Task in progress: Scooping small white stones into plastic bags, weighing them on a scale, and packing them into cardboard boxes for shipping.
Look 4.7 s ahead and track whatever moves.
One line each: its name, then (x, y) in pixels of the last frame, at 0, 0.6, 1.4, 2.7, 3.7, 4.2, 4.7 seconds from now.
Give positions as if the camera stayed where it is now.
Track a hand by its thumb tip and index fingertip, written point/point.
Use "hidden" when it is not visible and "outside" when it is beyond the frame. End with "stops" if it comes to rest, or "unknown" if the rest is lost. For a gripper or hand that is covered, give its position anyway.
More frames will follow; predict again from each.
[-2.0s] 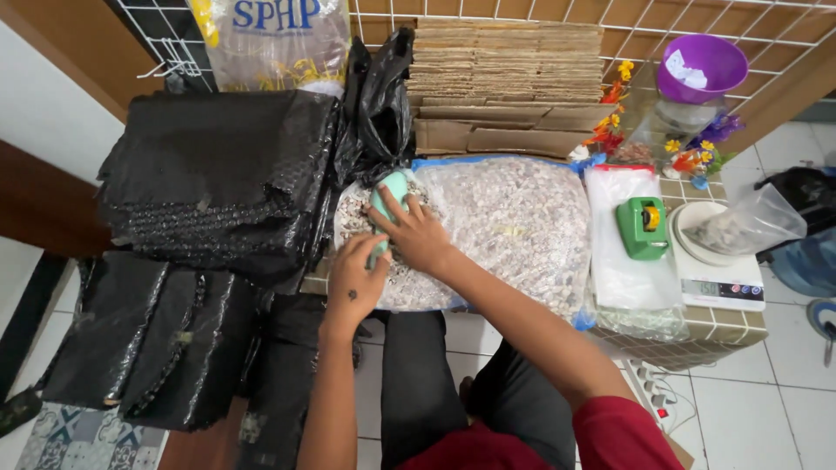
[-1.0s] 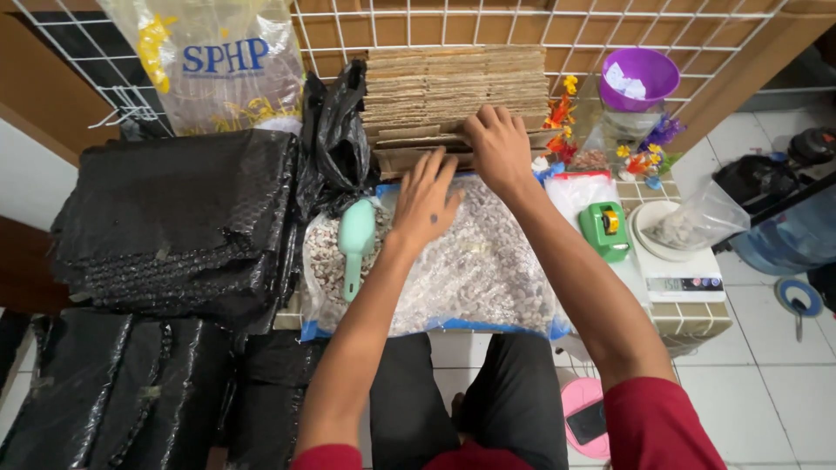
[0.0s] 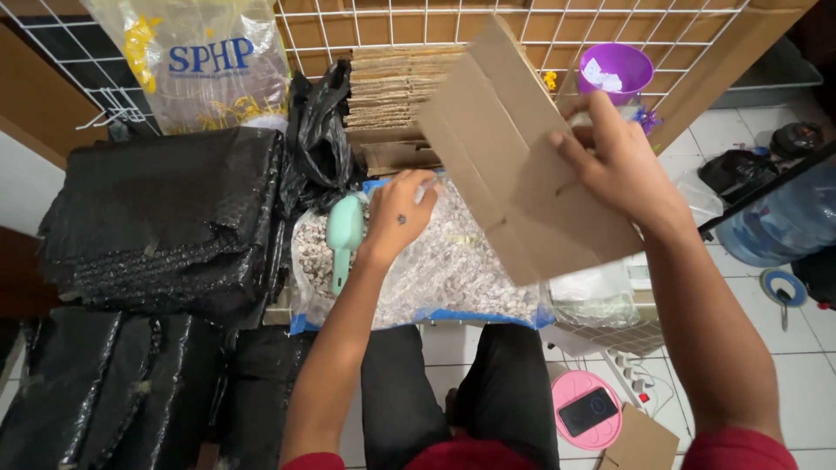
small brown cardboard box: (525, 163) (484, 238) (502, 226) (502, 235) (500, 226) (499, 227) (493, 220)
left hand: (434, 190)/(433, 178) (475, 171)/(448, 155) (450, 200)/(455, 161) (495, 189)/(491, 150) (486, 148)/(500, 136) (475, 169)/(473, 147) (468, 306)/(488, 254)
right hand: (558, 140)/(568, 119) (477, 212)/(480, 182) (526, 184)/(521, 162) (516, 208)/(507, 165) (529, 260)/(508, 215) (514, 264)/(524, 228) (520, 244)/(528, 238)

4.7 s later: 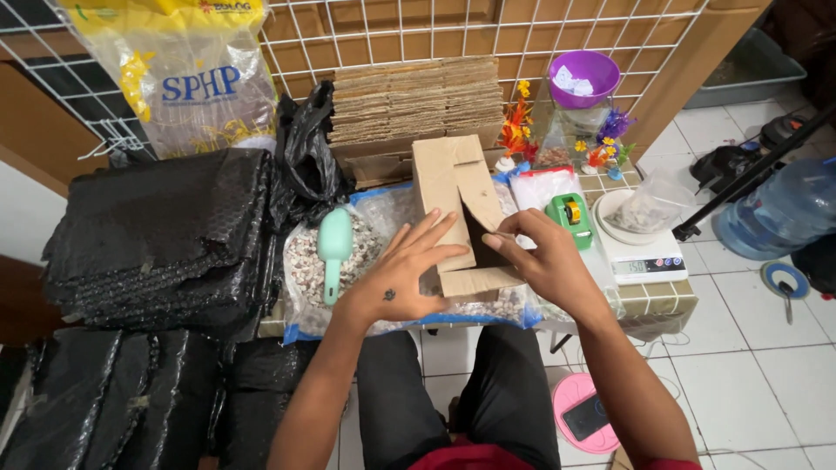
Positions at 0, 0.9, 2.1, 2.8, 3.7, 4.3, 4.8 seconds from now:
small brown cardboard box: (462, 219) (442, 218) (447, 239) (443, 241) (450, 239) (455, 253) (449, 255)
left hand: (447, 303)/(464, 253) (444, 235)/(434, 203) (408, 221)/(415, 220) (394, 235)/(398, 224) (474, 282)/(434, 229) (480, 322)/(430, 250) (469, 317)/(425, 243)
right hand: (492, 242)/(500, 236) (477, 254)/(467, 241) (503, 216)/(491, 213) (500, 223)/(500, 200) (466, 212)/(471, 167) (467, 195)/(471, 180) (456, 192)/(475, 172)

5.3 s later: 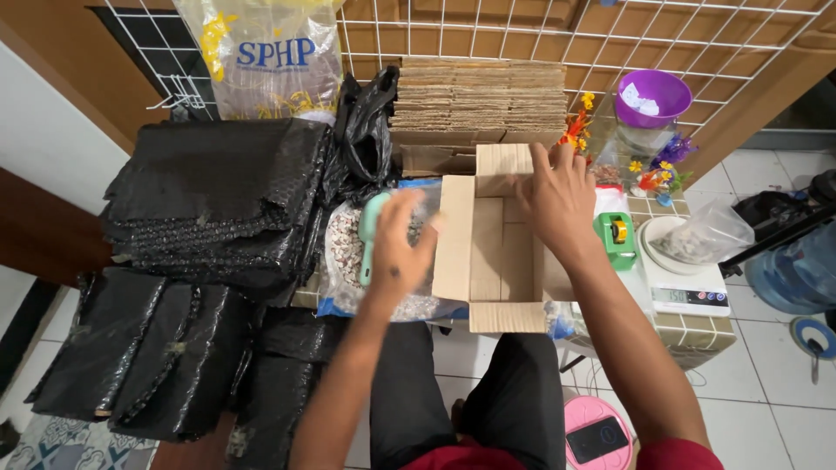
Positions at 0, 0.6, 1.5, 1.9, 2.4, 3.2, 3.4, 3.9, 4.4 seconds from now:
small brown cardboard box: (503, 243) (503, 238) (535, 266) stops
black plastic bag: (367, 133) (368, 129) (482, 199) (486, 223) (453, 218) (441, 191) (489, 201) (531, 205) (532, 212)
left hand: (437, 220)/(426, 192) (390, 184)/(382, 161) (528, 275)/(542, 241) (434, 172)/(469, 120) (383, 161)/(373, 156) (320, 118)/(319, 127) (356, 120)/(361, 125) (448, 181)/(439, 140) (479, 269)/(455, 222)
right hand: (513, 182)/(536, 156) (506, 197)/(511, 157) (535, 186)/(517, 170) (561, 186)/(542, 180) (545, 181)/(529, 155) (663, 127)/(637, 145) (722, 106)/(722, 157) (657, 133)/(647, 139) (598, 262)/(610, 210)

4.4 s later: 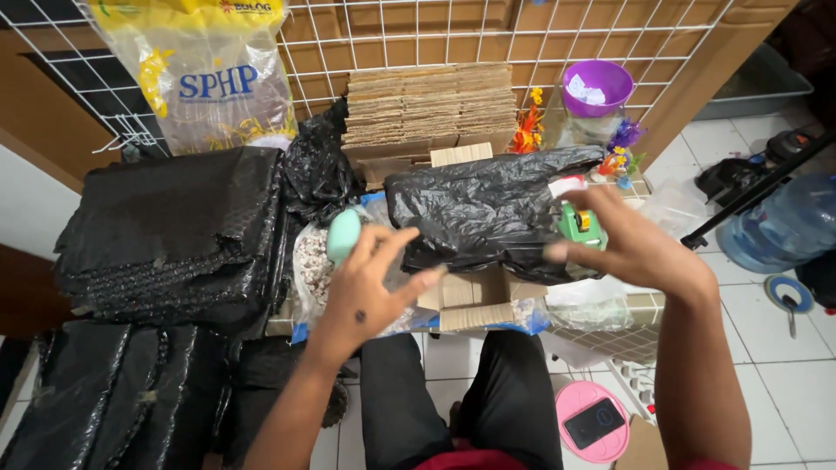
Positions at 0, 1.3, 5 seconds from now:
black plastic bag: (486, 215) (513, 222) (509, 246)
left hand: (439, 277)/(414, 233) (447, 285)/(443, 252) (426, 185)/(435, 200)
right hand: (557, 257)/(565, 204) (557, 201)/(561, 170) unknown

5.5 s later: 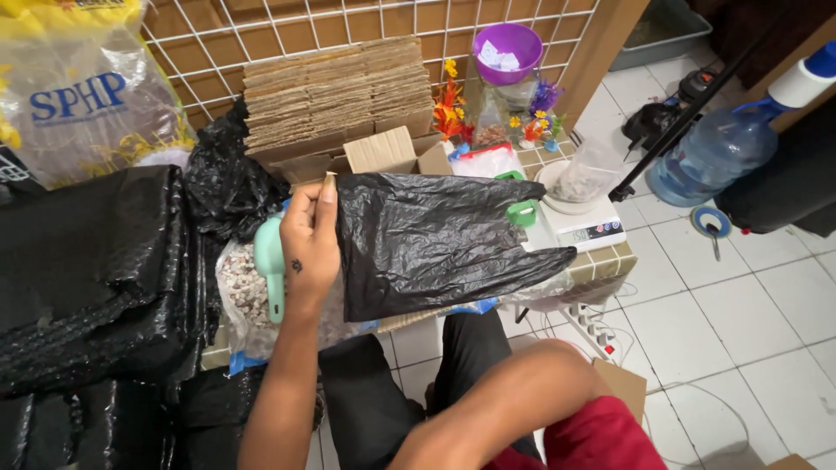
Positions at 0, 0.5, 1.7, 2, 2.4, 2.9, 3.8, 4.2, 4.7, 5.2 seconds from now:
small brown cardboard box: (392, 162) (392, 162) (392, 162) (403, 227) stops
black plastic bag: (428, 242) (417, 230) (420, 224) (408, 230) (406, 231) (430, 223) (440, 224) (463, 201) stops
clear plastic bag of stones: (585, 174) (585, 174) (585, 174) (585, 174) (585, 174) (585, 174) (585, 174) (602, 167) (581, 174) (579, 176)
left hand: (329, 187)/(342, 201) (314, 182)/(326, 190) (411, 255)/(385, 209) (406, 253)/(380, 202) (395, 244)/(365, 199) (422, 237)/(396, 203) (424, 245)/(415, 208) (564, 172)/(551, 168) (581, 156)/(564, 156) (570, 150)/(562, 150)
right hand: (256, 427)/(252, 420) (482, 166)/(492, 169) (413, 242)/(412, 197) (419, 230)/(412, 187) (439, 206)/(436, 170) (435, 215)/(433, 177) (433, 228)/(432, 188) (608, 122)/(618, 103) (592, 164)/(599, 152) (606, 166)/(606, 160)

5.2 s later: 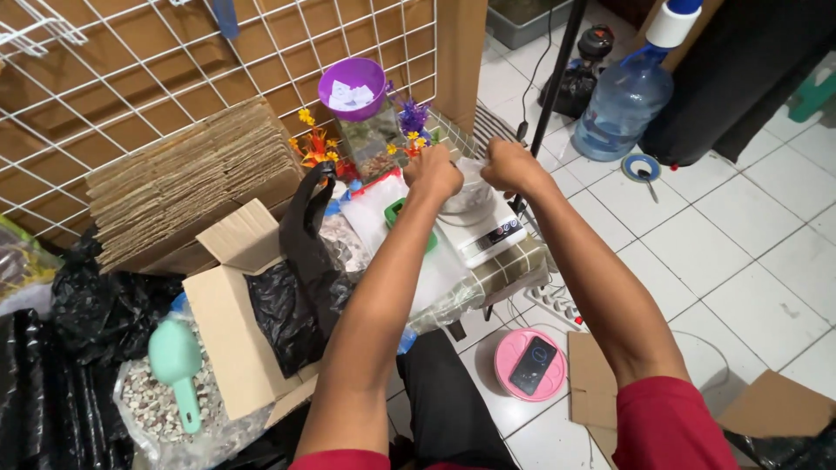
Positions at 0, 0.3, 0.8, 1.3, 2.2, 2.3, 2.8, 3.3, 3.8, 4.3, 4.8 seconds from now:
clear plastic bag of stones: (469, 187) (470, 189) (464, 191) (468, 185) (465, 176) (465, 177) (469, 176) (467, 174) (466, 177) (467, 180) (466, 163)
left hand: (446, 168)/(443, 167) (450, 167)/(447, 165) (461, 169)/(455, 168) (451, 149)/(453, 138) (440, 137)/(445, 133) (433, 135)/(441, 131) (429, 127)/(433, 134) (434, 133)/(430, 132) (432, 134)/(438, 132) (450, 153)/(448, 145) (442, 128)/(431, 141)
right hand: (490, 171)/(491, 164) (479, 176)/(483, 160) (484, 174)/(480, 165) (481, 161)/(479, 144) (498, 131)/(500, 125) (500, 131)/(502, 122) (505, 123)/(510, 119) (511, 125)/(508, 114) (511, 129)/(509, 112) (512, 126)/(505, 114) (514, 106)/(502, 95)

